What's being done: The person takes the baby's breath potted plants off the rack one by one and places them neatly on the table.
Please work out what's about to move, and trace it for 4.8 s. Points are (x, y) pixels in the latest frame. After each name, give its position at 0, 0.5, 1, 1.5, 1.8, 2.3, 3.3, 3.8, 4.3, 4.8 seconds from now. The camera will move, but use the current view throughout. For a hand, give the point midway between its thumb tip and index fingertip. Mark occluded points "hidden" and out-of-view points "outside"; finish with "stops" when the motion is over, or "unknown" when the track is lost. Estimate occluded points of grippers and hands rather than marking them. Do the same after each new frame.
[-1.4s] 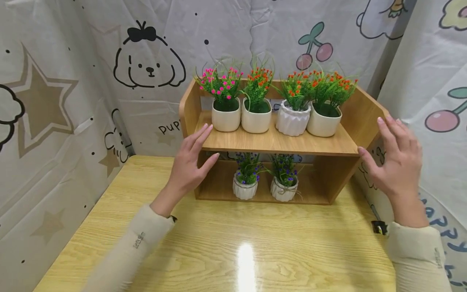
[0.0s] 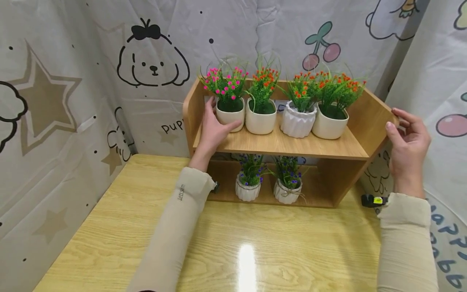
pink flower plant in smooth cream pot: (230, 105) (230, 106) (230, 106) (228, 105) (229, 104) (228, 106) (192, 142) (151, 155) (152, 159) (160, 166)
left hand: (227, 109) (228, 110) (228, 111) (227, 110) (227, 110) (226, 113) (195, 151) (159, 166) (157, 167) (162, 171)

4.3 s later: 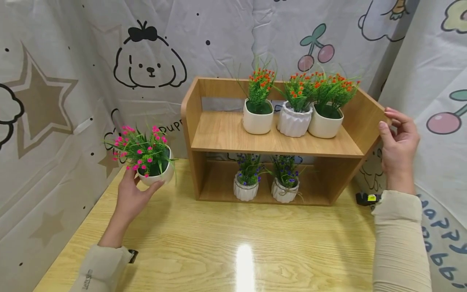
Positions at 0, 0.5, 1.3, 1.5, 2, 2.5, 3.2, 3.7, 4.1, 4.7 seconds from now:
pink flower plant in smooth cream pot: (151, 160) (159, 168) (168, 176) (169, 177) (171, 178) (171, 180) stops
left hand: (156, 168) (160, 172) (167, 178) (168, 179) (170, 180) (170, 183) (171, 183) (165, 180) (158, 150) (237, 129)

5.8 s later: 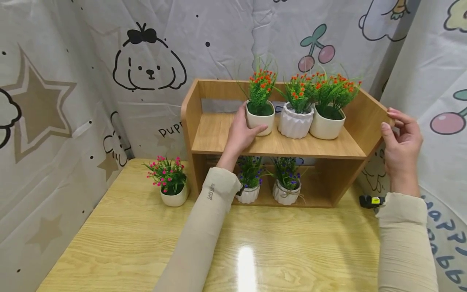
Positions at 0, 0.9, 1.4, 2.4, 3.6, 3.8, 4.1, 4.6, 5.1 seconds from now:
orange flower plant in smooth cream pot: (260, 108) (256, 112) (251, 113) (244, 119) (189, 141) (175, 148) (147, 155) (122, 164) (123, 172)
left hand: (255, 113) (251, 118) (247, 120) (239, 128) (184, 157) (170, 165) (144, 172) (121, 179) (123, 183)

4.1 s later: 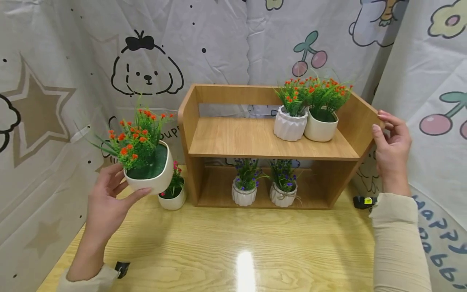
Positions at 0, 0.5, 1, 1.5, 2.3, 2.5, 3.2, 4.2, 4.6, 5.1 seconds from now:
orange flower plant in smooth cream pot: (145, 158) (120, 167) (121, 176) (131, 185) (141, 190) stops
left hand: (142, 175) (119, 182) (121, 186) (130, 191) (139, 194) (139, 195) (139, 196) (133, 166) (204, 151) (266, 126)

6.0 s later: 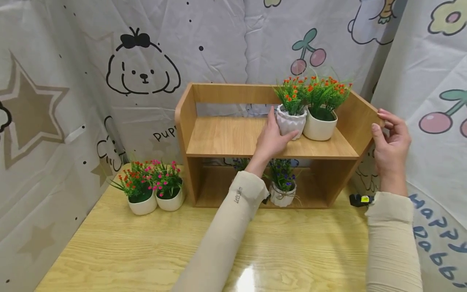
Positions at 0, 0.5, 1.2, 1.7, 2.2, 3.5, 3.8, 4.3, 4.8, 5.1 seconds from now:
orange flower plant in ribbed white pot: (291, 114) (292, 114) (292, 117) (292, 118) (291, 119) (259, 138) (242, 155) (205, 180) (169, 201) (158, 210)
left hand: (282, 118) (283, 118) (283, 120) (286, 123) (285, 124) (256, 146) (240, 165) (204, 193) (170, 210) (159, 219)

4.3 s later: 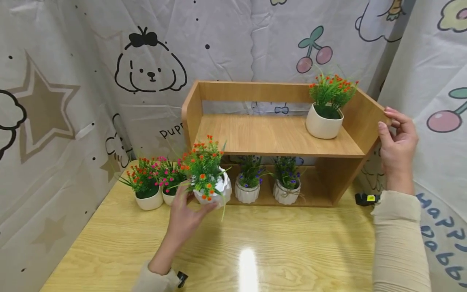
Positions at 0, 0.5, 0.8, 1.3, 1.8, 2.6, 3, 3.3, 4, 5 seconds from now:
orange flower plant in ribbed white pot: (210, 177) (175, 197) (164, 206) (158, 208) (164, 211) (166, 213) stops
left hand: (209, 189) (176, 206) (165, 214) (159, 215) (162, 214) (165, 217) (162, 220) (161, 220) (139, 202) (289, 120)

